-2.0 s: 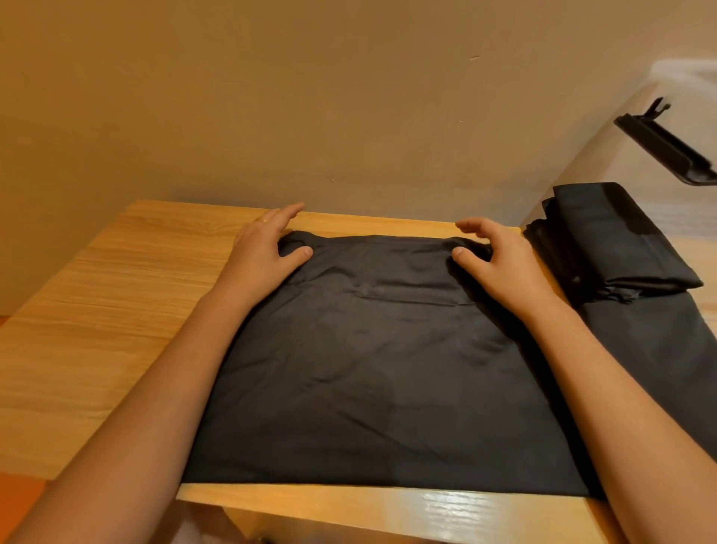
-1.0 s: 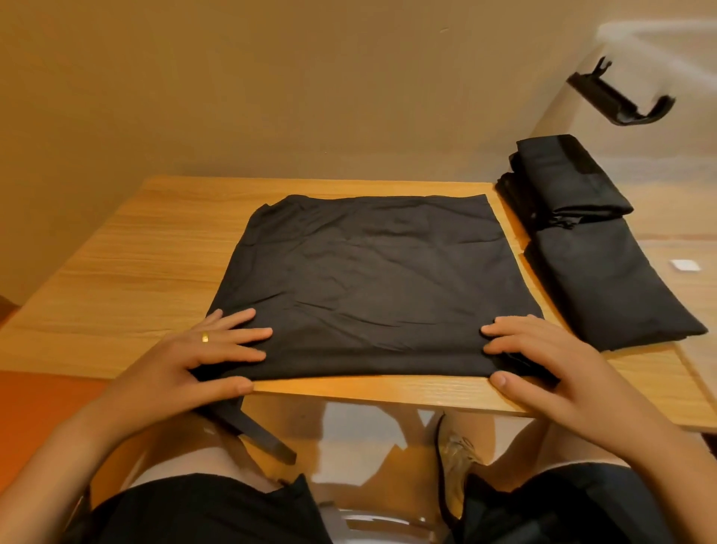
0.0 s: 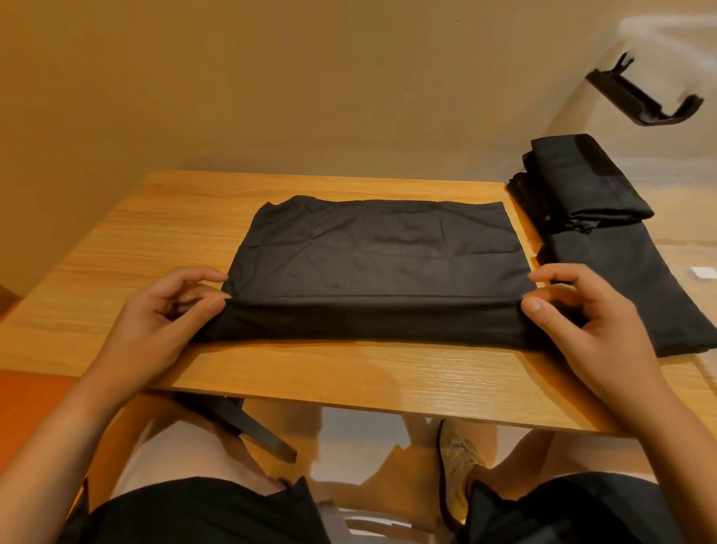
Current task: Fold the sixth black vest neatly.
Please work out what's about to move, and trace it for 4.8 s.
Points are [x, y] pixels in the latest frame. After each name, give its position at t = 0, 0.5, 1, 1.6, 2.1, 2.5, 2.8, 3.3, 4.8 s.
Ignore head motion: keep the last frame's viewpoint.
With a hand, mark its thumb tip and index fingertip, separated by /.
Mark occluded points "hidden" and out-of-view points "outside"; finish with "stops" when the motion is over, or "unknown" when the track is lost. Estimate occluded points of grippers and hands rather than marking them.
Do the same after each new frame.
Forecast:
black vest: [378, 275] [379, 267] [379, 267] [380, 265] [380, 265] [380, 265] [380, 265] [380, 265] [389, 262]
left hand: [219, 304]/[229, 278] [258, 273]/[265, 238] [254, 281]/[261, 247] [278, 261]/[286, 239] [351, 310]/[361, 275] [282, 295]/[287, 265] [275, 300]/[278, 267] [274, 223]/[262, 194] [350, 194]/[359, 177]
right hand: [529, 305]/[531, 278] [502, 283]/[499, 260] [496, 280]/[494, 260] [464, 271]/[454, 250] [408, 319]/[401, 279] [473, 304]/[465, 267] [485, 301]/[479, 266] [489, 228]/[482, 213] [431, 189]/[431, 167]

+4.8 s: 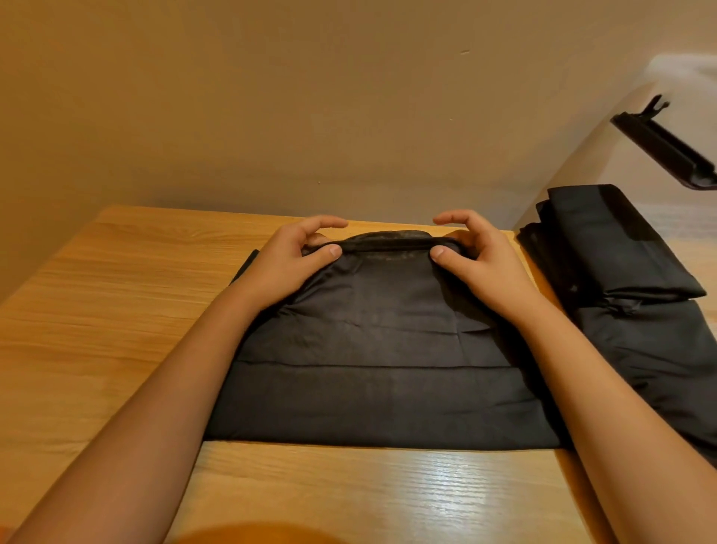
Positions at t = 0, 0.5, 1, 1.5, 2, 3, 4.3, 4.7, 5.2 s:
black vest: [383, 342] [385, 364] [393, 403] [390, 403] [366, 401] stops
left hand: [337, 249]/[348, 228] [327, 282]/[339, 238] [322, 345]/[343, 302] [284, 328]/[298, 307] [331, 315]/[337, 279] [339, 339]/[338, 292] [256, 348]/[246, 294] [224, 327]/[221, 278] [247, 336]/[235, 292]
right hand: [434, 248]/[434, 221] [451, 286]/[439, 222] [468, 356]/[440, 299] [494, 331]/[471, 293] [437, 315]/[422, 278] [403, 351]/[393, 299] [463, 355]/[446, 300] [469, 330]/[452, 286] [482, 320]/[470, 295]

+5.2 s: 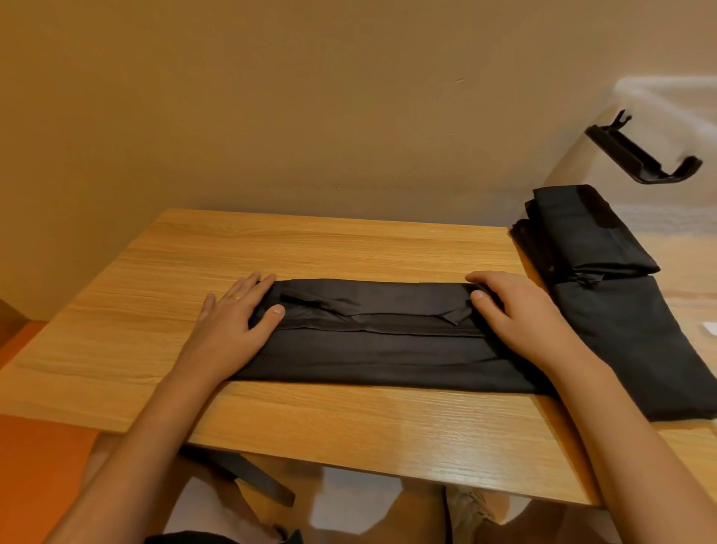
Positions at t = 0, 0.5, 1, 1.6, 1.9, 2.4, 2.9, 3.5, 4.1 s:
black vest: [378, 332] [374, 334] [371, 332] [379, 325] [393, 334] [385, 329] [402, 334] [396, 325] [366, 371]
left hand: [283, 304]/[273, 272] [268, 287]/[266, 258] [258, 285]/[265, 272] [269, 263]/[269, 236] [298, 240]/[301, 212] [454, 434]/[468, 387] [509, 435]/[510, 420] [431, 377]/[446, 372] [305, 402]/[322, 390]
right hand: [474, 293]/[465, 275] [472, 300]/[477, 275] [483, 292]/[483, 278] [483, 306]/[486, 297] [487, 335]/[496, 336] [470, 323]/[467, 294] [488, 318]/[481, 276] [499, 330]/[479, 329] [460, 450]/[441, 425]

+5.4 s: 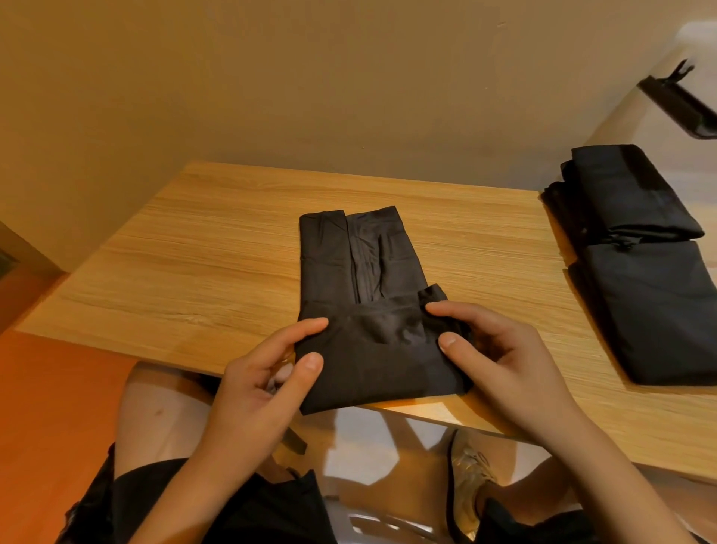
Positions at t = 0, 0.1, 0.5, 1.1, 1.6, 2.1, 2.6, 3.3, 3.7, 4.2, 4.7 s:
black vest: [370, 314] [369, 311] [369, 313] [368, 313] [364, 312] [364, 312] [364, 312] [373, 321] [372, 284] [371, 280] [370, 286]
left hand: [319, 360]/[327, 325] [315, 355]/[324, 314] [328, 353]/[335, 318] [324, 347]/[322, 306] [369, 356]/[342, 297] [366, 358]/[342, 299] [328, 274]/[311, 242] [318, 222]/[295, 184] [335, 193]/[318, 158] [336, 189]/[321, 164] [323, 231]/[342, 199]
right hand: [443, 340]/[428, 307] [442, 333]/[427, 299] [429, 331]/[416, 293] [430, 317]/[416, 291] [383, 353]/[382, 296] [390, 357]/[386, 297] [411, 283]/[404, 246] [394, 217]/[395, 218] [409, 184]/[410, 183] [411, 191]/[422, 163] [423, 229]/[423, 174]

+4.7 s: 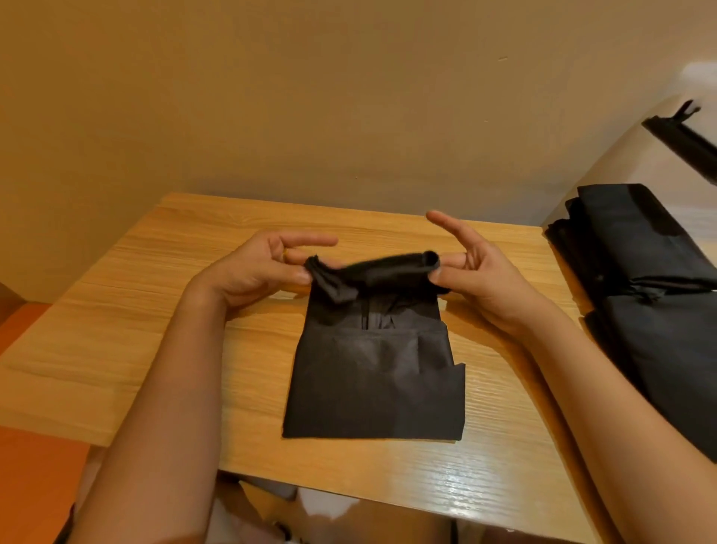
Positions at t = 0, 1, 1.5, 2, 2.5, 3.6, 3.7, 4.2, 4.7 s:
black vest: [375, 348] [375, 356] [375, 360] [375, 360] [375, 360] [374, 354] [375, 355] [374, 354] [373, 316]
left hand: [321, 285]/[339, 244] [347, 291]/[355, 254] [355, 317]/[353, 271] [354, 313]/[353, 269] [352, 312]/[348, 270] [323, 269]/[309, 240] [334, 281]/[317, 243] [322, 287]/[321, 260] [319, 245]/[321, 220]
right hand: [430, 278]/[428, 217] [406, 303]/[394, 262] [386, 321]/[368, 282] [391, 303]/[375, 267] [410, 310]/[405, 274] [432, 267]/[429, 274] [416, 283]/[423, 291] [425, 279]/[431, 254] [429, 248]/[438, 207]

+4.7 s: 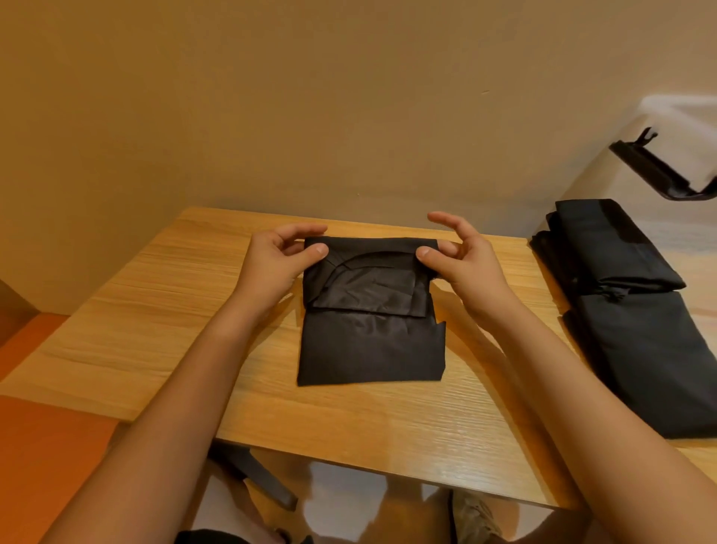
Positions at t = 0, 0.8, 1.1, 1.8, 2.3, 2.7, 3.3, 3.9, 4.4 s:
black vest: [372, 311] [372, 340] [373, 341] [375, 340] [375, 340] [375, 340] [368, 340] [421, 321] [637, 340]
left hand: [325, 248]/[327, 226] [315, 363]/[317, 314] [321, 338]/[326, 304] [354, 324]/[344, 288] [362, 302]/[354, 271] [355, 325]/[349, 286] [337, 318]/[328, 271] [376, 292]/[380, 281] [571, 280]/[607, 263]
right hand: [421, 252]/[428, 217] [434, 360]/[425, 292] [433, 349]/[420, 290] [386, 326]/[383, 294] [396, 306]/[392, 275] [399, 336]/[394, 296] [406, 325]/[411, 313] [483, 321]/[486, 291] [711, 393]/outside

